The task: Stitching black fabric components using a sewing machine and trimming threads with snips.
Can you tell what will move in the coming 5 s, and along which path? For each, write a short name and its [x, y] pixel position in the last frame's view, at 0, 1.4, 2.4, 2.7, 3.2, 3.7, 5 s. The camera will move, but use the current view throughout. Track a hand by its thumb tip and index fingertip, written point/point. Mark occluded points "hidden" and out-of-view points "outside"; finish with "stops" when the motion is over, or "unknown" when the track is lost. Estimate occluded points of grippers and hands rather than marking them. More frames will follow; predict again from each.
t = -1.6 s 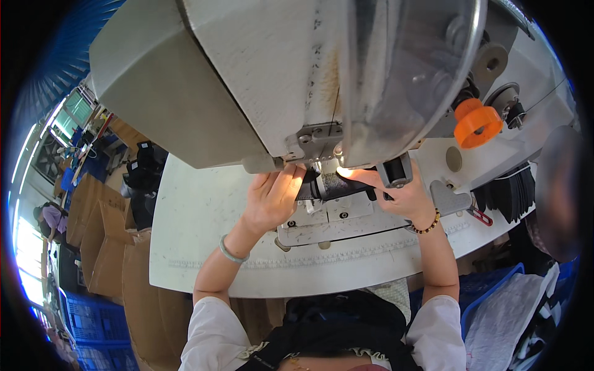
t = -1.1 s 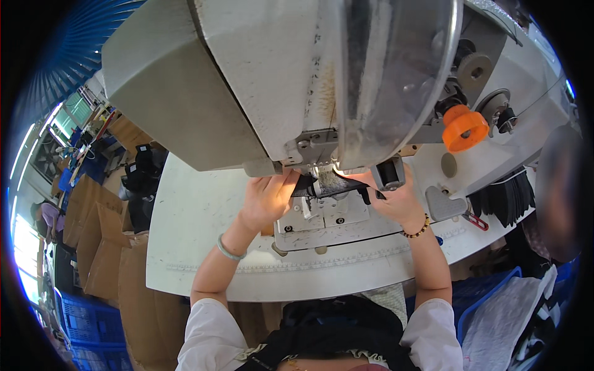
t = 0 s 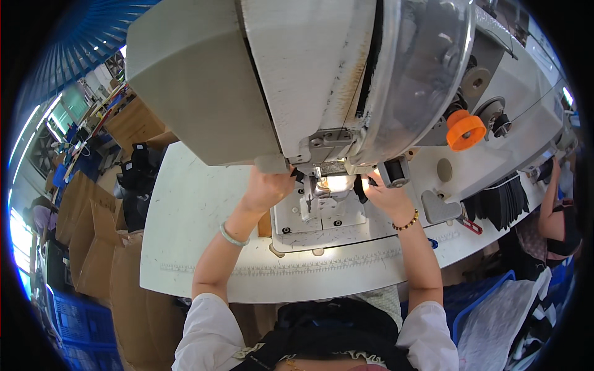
black shoe upper with white label: [358, 185] [358, 187] [352, 155] [348, 167] [338, 175] [324, 186] [327, 197]
left hand: [283, 174]/[289, 159] [284, 167]/[289, 153] [290, 144]/[295, 133] [288, 144]/[292, 134] [277, 155]/[278, 147] [288, 180]/[304, 168] [292, 194]/[308, 177]
right hand: [364, 184]/[364, 176] [362, 179]/[361, 170] [372, 145]/[366, 134] [356, 157]/[351, 144] [354, 162]/[343, 156] [361, 188]/[349, 178] [360, 202]/[349, 189]

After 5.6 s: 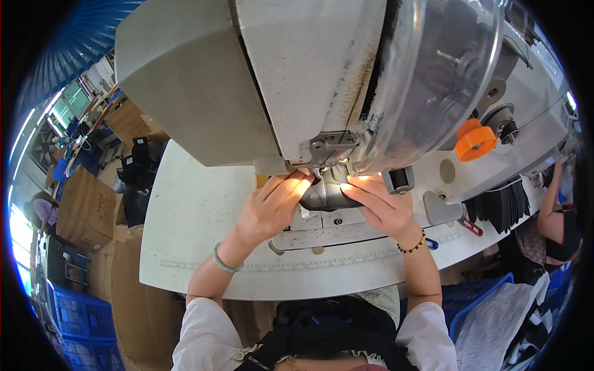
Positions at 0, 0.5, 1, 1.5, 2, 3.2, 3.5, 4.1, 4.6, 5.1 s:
black shoe upper with white label: [329, 195] [329, 195] [331, 196] [333, 193] [332, 193] [321, 177] [317, 177] [309, 175] [261, 193] [263, 227]
blue-handled thread snips: [431, 243] [431, 243] [431, 243] [431, 243] [431, 243] [431, 243] [431, 243] [431, 243] [420, 239] [410, 235]
left hand: [293, 191]/[308, 175] [291, 193]/[308, 176] [300, 197]/[312, 186] [302, 198]/[312, 190] [304, 196]/[311, 193] [296, 181]/[302, 174] [293, 177]/[296, 176] [289, 176]/[290, 173] [259, 178]/[267, 158] [263, 202]/[277, 177]
right hand: [361, 198]/[353, 190] [362, 200]/[354, 192] [359, 199]/[355, 191] [357, 196]/[356, 189] [361, 194]/[364, 194] [363, 180]/[359, 171] [362, 179]/[357, 169] [357, 179]/[352, 165] [395, 230]/[393, 206] [415, 238]/[416, 226]

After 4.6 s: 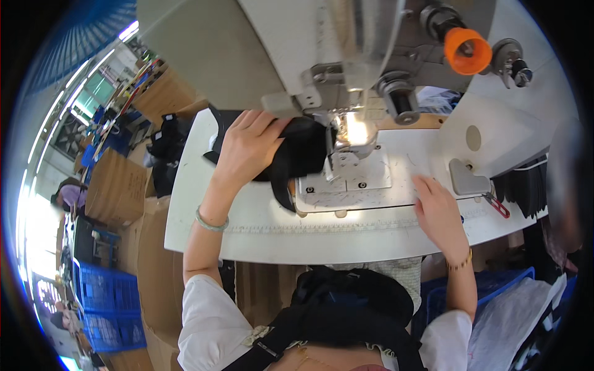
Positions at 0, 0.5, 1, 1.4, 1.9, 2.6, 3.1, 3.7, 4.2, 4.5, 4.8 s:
black shoe upper with white label: [283, 151] [284, 184] [301, 194] [279, 191] [276, 193] [283, 196] [262, 257] [300, 273] stops
blue-handled thread snips: [444, 208] [436, 207] [474, 162] [482, 121] [363, 185] [349, 168] [352, 201] [361, 221] [389, 221] [392, 240] [389, 240]
left hand: [282, 137]/[289, 117] [285, 159]/[298, 134] [297, 171]/[302, 148] [290, 182]/[297, 154] [294, 189]/[305, 158] [287, 186]/[300, 159] [265, 211]/[259, 210] [317, 222]/[321, 223] [313, 220]/[320, 218] stops
right hand: [420, 199]/[418, 173] [441, 211]/[443, 198] [475, 126]/[454, 123] [487, 79]/[463, 83] [357, 186]/[369, 180] [342, 173]/[360, 165] [339, 210]/[346, 181] [363, 226]/[360, 203] [387, 225]/[387, 208] [388, 249]/[393, 234] [385, 250]/[389, 233]

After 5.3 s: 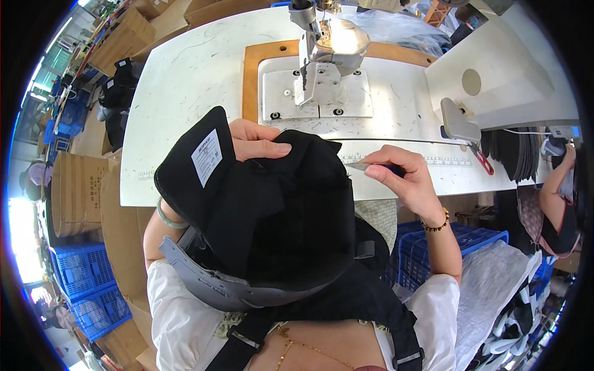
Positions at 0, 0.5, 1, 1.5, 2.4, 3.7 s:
blue-handled thread snips: [376, 169] [375, 181] [376, 183] [381, 182] [380, 178] [363, 174]
left hand: [284, 152]/[293, 148] [283, 147]/[288, 144] [287, 152]/[290, 151] [279, 161]/[285, 154] [293, 151]/[286, 163] [277, 151]/[285, 147]
right hand: [367, 175]/[365, 165] [373, 195]/[375, 172] [375, 193]/[380, 179] [378, 197]/[381, 175] [377, 190]/[382, 175] [360, 177]/[348, 169]

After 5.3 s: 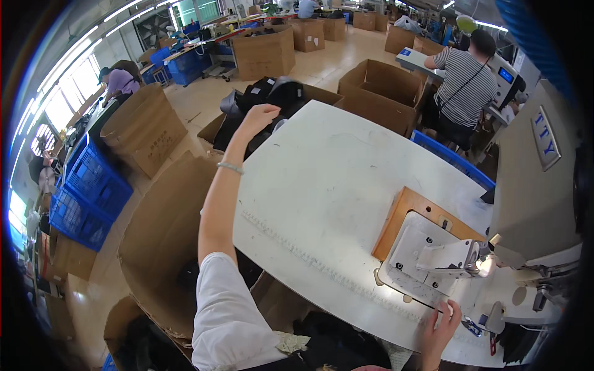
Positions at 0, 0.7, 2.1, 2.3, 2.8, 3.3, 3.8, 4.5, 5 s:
black shoe upper with white label: hidden [189, 276] [162, 217] [182, 200] [373, 228] [397, 351] [412, 333] stops
left hand: [278, 112]/[278, 110] [185, 284]/[185, 286] [137, 227]/[141, 230] [115, 216]/[122, 210] [304, 245]/[324, 232] [402, 328]/[400, 294] [426, 300]/[458, 273] [432, 290]/[449, 278] [430, 292]/[439, 271]
right hand: [436, 315]/[442, 304] [484, 259]/[487, 247] [484, 270]/[488, 255] [467, 280]/[481, 265] [368, 271]/[413, 245] [454, 324]/[455, 319] [451, 321]/[448, 305] [453, 324]/[449, 307] [437, 302]/[454, 295]

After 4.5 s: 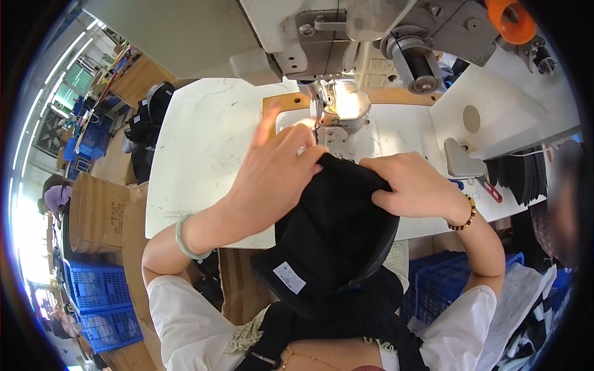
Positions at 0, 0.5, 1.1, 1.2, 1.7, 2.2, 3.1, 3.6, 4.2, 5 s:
black shoe upper with white label: [329, 230] [328, 231] [334, 231] [334, 232] [332, 231] [336, 233] [328, 236] [327, 230] [341, 220] [253, 223]
left hand: [316, 172]/[326, 148] [317, 175]/[311, 149] [318, 175]/[308, 160] [326, 173]/[316, 158] [323, 158]/[310, 143] [324, 177]/[335, 159] [305, 181]/[293, 162] [320, 174]/[297, 163] [319, 174]/[293, 169] [209, 167]/[214, 145]
right hand: [385, 195]/[371, 178] [342, 181]/[361, 161] [348, 176]/[352, 156] [348, 178]/[352, 157] [357, 180]/[362, 160] [402, 233]/[395, 235] [378, 230]/[371, 211] [382, 224]/[376, 207] [457, 207]/[454, 189] [287, 179]/[291, 155]

